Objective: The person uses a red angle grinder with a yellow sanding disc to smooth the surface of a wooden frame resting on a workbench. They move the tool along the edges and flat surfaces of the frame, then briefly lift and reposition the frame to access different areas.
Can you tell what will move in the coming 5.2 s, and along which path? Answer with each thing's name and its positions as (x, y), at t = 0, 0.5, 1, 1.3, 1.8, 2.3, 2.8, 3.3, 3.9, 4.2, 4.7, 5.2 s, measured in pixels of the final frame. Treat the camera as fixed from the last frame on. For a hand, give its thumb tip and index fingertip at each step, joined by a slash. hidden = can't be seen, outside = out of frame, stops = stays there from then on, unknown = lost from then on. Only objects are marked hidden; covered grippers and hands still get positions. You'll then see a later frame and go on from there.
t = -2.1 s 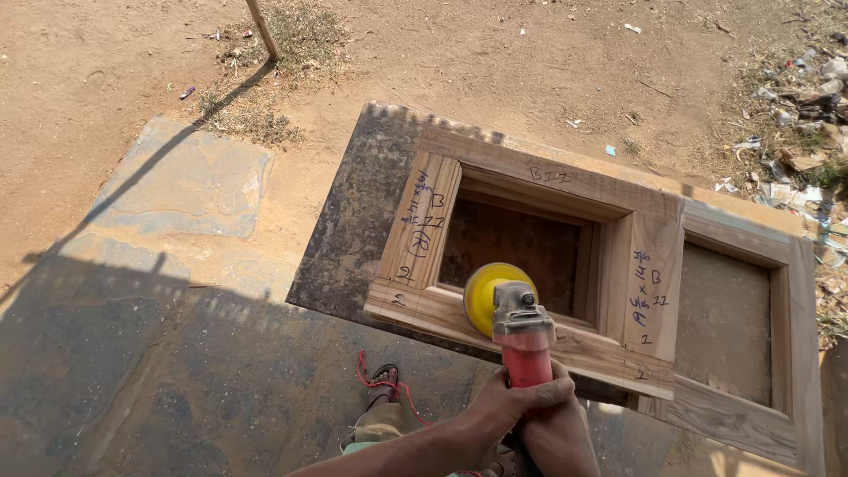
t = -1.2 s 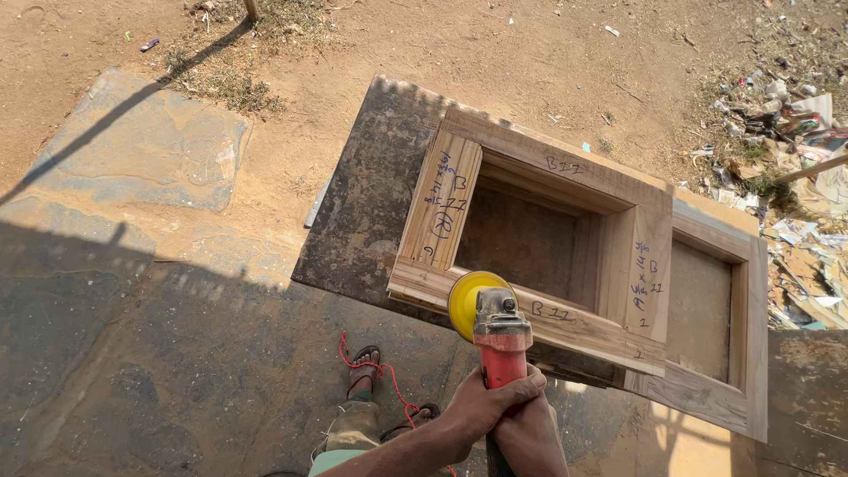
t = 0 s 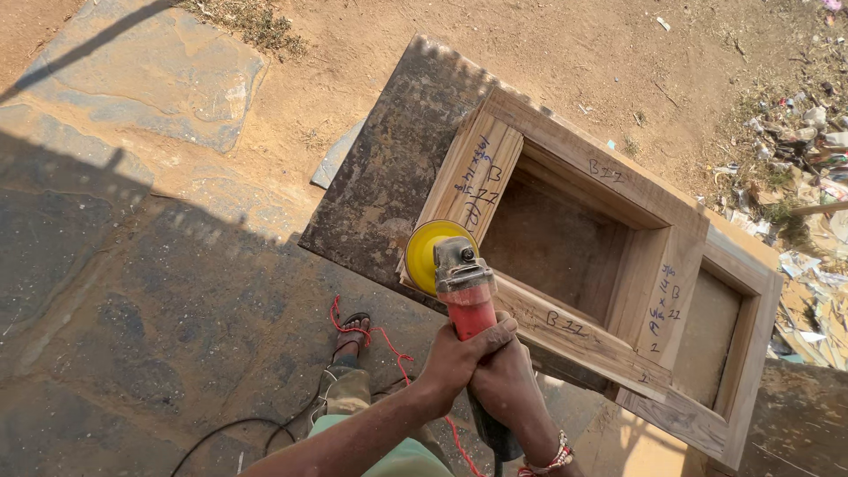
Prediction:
red angle grinder with yellow sanding disc: (469, 302) (494, 325) (498, 334) (495, 358) (570, 400) (484, 337) (591, 411) (463, 319) (484, 306) (492, 349) (562, 401) (509, 393)
left hand: (507, 331)/(504, 334) (532, 353)/(525, 355) (532, 361)/(526, 360) (533, 386)/(524, 383) (596, 449)/(578, 445) (515, 369)/(513, 370) (623, 466)/(602, 462) (498, 346)/(492, 351) (517, 338)/(516, 341) (527, 380)/(519, 379) (592, 449)/(578, 446) (545, 436)/(537, 430)
right hand: (466, 350)/(482, 313) (475, 365)/(497, 332) (476, 374)/(499, 356) (478, 396)/(491, 369) (534, 460)/(552, 442) (459, 382)/(480, 359) (555, 443)/(564, 442) (453, 371)/(470, 335) (462, 355)/(481, 318) (470, 393)/(496, 356) (520, 431)/(534, 420) (488, 438)/(512, 395)

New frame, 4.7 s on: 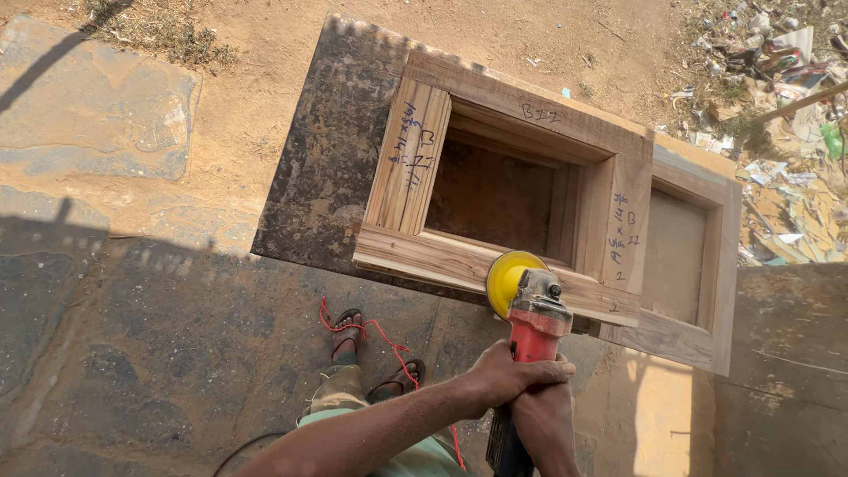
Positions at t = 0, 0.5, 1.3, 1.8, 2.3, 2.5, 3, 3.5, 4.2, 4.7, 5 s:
red angle grinder with yellow sanding disc: (535, 334) (482, 337) (512, 340) (562, 377) (630, 388) (603, 379) (550, 341) (615, 352) (604, 337) (635, 364) (610, 302)
left hand: (565, 370)/(556, 371) (518, 367)/(514, 365) (539, 374)/(526, 373) (600, 407)/(583, 405) (667, 430)/(644, 433) (638, 419)/(617, 417) (587, 368)/(574, 366) (656, 384)/(637, 393) (639, 368)/(622, 373) (665, 394)/(640, 401) (642, 336)/(622, 348)
right hand: (502, 371)/(515, 359) (468, 382)/(486, 339) (493, 377)/(523, 334) (541, 410)/(564, 383) (594, 423)/(604, 418) (568, 407)/(589, 395) (531, 378)/(547, 355) (583, 386)/(603, 376) (574, 368)/(595, 358) (599, 387)/(608, 384) (583, 343)/(585, 348)

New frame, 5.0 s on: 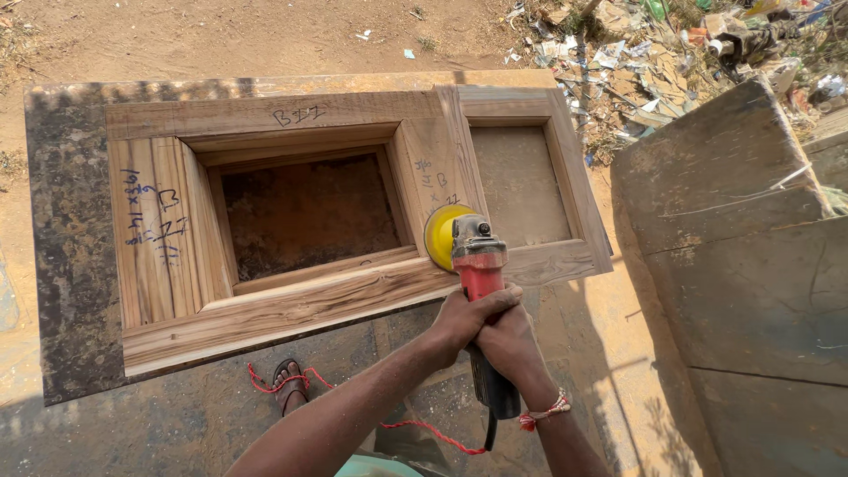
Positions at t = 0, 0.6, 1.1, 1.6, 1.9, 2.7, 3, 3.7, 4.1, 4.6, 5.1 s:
red angle grinder with yellow sanding disc: (480, 270) (508, 344) (436, 347) (508, 329) (486, 270) (259, 227) (257, 164) (251, 214) (242, 196) (261, 114) (250, 240)
left hand: (512, 298)/(507, 311) (538, 375)/(526, 386) (471, 367)/(469, 364) (543, 354)/(536, 359) (519, 288)/(514, 295) (292, 212)/(302, 209) (282, 144)/(295, 150) (286, 201)/(292, 202) (264, 173)/(274, 170) (280, 93)/(302, 101) (271, 206)/(279, 206)
right hand: (468, 323)/(476, 324) (486, 388)/(504, 373) (432, 392)/(446, 366) (492, 372)/(507, 353) (472, 313)/(477, 289) (286, 265)/(286, 234) (286, 209)/(292, 177) (276, 256)/(277, 221) (281, 233)/(280, 199) (302, 149)/(304, 139) (290, 268)/(280, 238)

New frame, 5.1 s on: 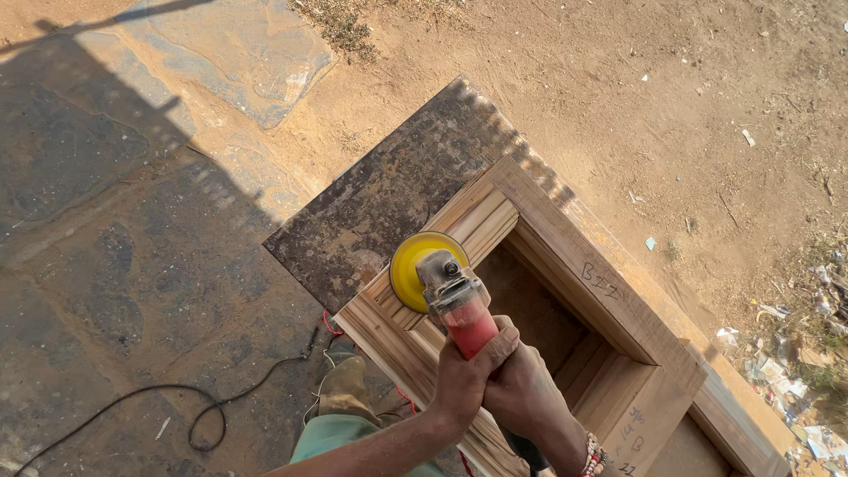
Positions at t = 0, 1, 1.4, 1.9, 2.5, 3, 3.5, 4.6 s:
red angle grinder with yellow sanding disc: (466, 318) (518, 324) (489, 327) (538, 251) (561, 254) (554, 242) (593, 296) (505, 232)
left hand: (514, 329)/(507, 320) (558, 347)/(547, 337) (530, 348)/(520, 339) (579, 270)/(573, 270) (592, 284)/(573, 298) (582, 270)/(569, 284) (623, 325)/(595, 341) (530, 254)/(515, 270)
right hand: (469, 369)/(481, 336) (511, 373)/(521, 354) (485, 374)/(495, 345) (529, 295)/(534, 277) (538, 293)/(542, 294) (533, 276)/(535, 274) (565, 327)/(565, 331) (464, 267)/(507, 248)

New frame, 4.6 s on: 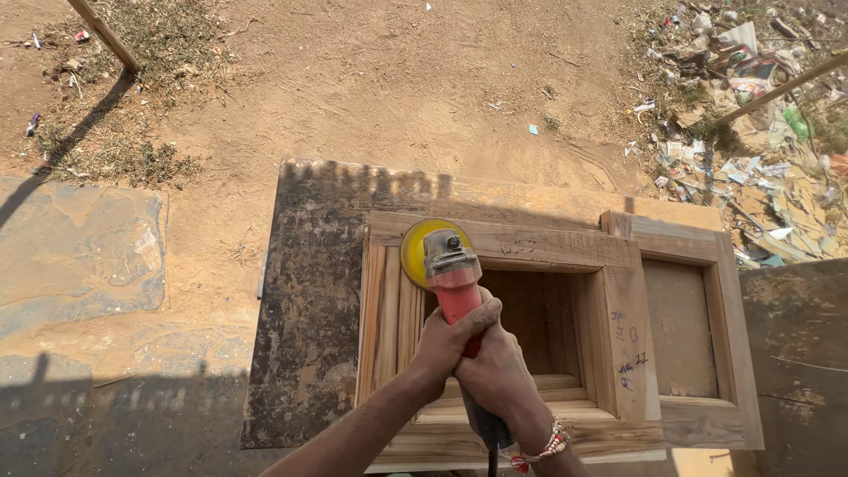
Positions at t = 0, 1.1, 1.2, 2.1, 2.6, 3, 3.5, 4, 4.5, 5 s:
red angle grinder with yellow sanding disc: (456, 290) (467, 300) (456, 314) (470, 303) (486, 296) (459, 278) (523, 278) (460, 267) (466, 264) (482, 281)
left hand: (490, 305)/(487, 312) (505, 317)/(499, 325) (495, 329)/(491, 336) (507, 316)/(507, 326) (520, 319)/(514, 331) (492, 292)/(491, 307) (551, 308)/(537, 322) (495, 285)/(490, 306) (501, 288)/(491, 303) (516, 295)/(514, 308)
right hand: (448, 350)/(467, 296) (461, 362)/(471, 320) (452, 375)/(461, 329) (465, 361)/(474, 315) (463, 347)/(482, 320) (450, 331)/(460, 302) (490, 328)/(505, 316) (449, 322)/(462, 297) (447, 318)/(466, 295) (475, 334)/(481, 303)

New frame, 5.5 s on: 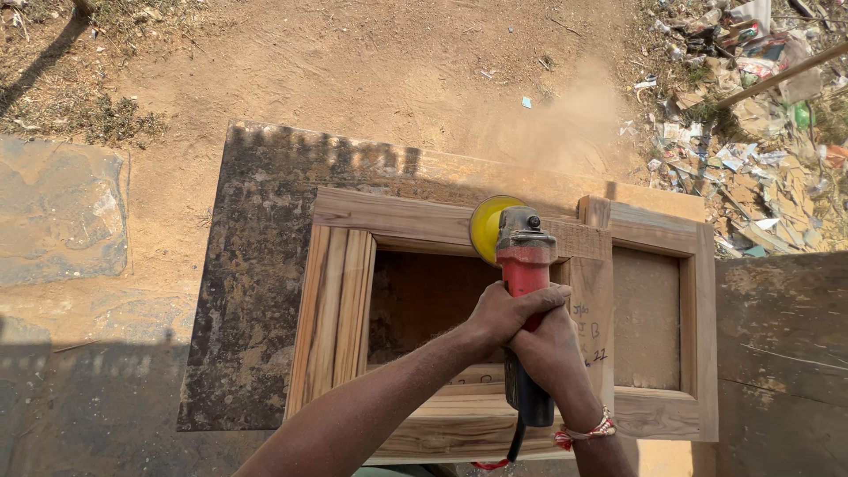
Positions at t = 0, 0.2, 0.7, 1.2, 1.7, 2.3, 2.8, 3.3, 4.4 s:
red angle grinder with yellow sanding disc: (525, 268) (545, 269) (528, 265) (445, 245) (529, 260) (603, 269) (414, 254) (566, 291) (494, 270)
left hand: (560, 292)/(549, 309) (582, 294)/(568, 310) (565, 292)/(552, 301) (480, 264)/(477, 276) (568, 281)/(555, 295) (640, 300)/(617, 311) (460, 264)/(454, 270) (602, 318)/(589, 327) (535, 284)/(521, 289)
right hand: (500, 324)/(520, 301) (522, 324)/(539, 300) (499, 317)/(517, 293) (442, 309)/(447, 283) (509, 314)/(520, 293) (578, 318)/(583, 308) (430, 324)/(441, 272) (543, 336)/(560, 305) (491, 326)/(503, 297)

